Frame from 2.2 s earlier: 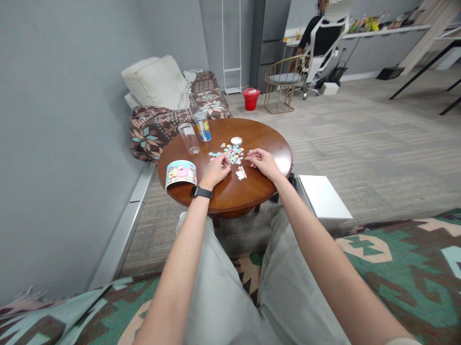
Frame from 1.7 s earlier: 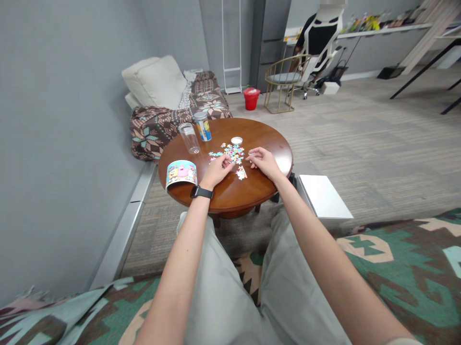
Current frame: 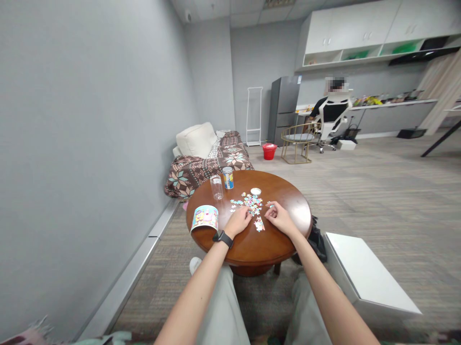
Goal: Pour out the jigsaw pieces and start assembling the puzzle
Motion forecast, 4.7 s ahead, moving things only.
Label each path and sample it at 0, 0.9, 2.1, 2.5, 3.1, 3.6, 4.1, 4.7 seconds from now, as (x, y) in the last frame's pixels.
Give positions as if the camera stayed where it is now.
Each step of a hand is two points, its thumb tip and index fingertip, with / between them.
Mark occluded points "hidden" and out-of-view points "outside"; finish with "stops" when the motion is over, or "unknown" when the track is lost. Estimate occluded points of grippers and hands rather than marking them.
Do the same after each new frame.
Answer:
pink jigsaw piece: (251, 213) hidden (259, 222) (260, 224) (262, 228) stops
left hand: (249, 215)/(252, 215) (245, 215)/(248, 213) (257, 229)/(263, 230) (254, 228)/(263, 230) (254, 227)/(262, 230) (255, 228)/(262, 231) (242, 215)/(245, 212) (243, 213)/(244, 212)
right hand: (268, 216)/(266, 208) (269, 219)/(263, 212) (263, 222)/(264, 216) (261, 228)/(262, 224) (272, 236)/(262, 235) (271, 236)/(263, 237) (276, 220)/(272, 211) (264, 207)/(261, 203)

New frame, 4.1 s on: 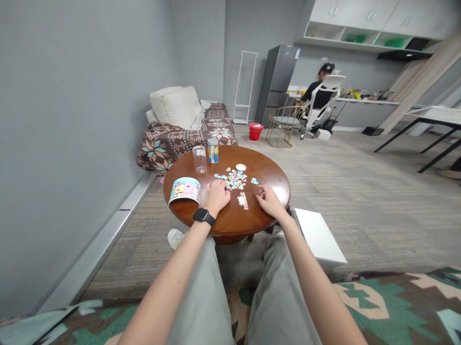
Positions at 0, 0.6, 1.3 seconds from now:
right hand: (257, 196)/(255, 188) (248, 183)/(245, 180) (247, 182)/(245, 181)

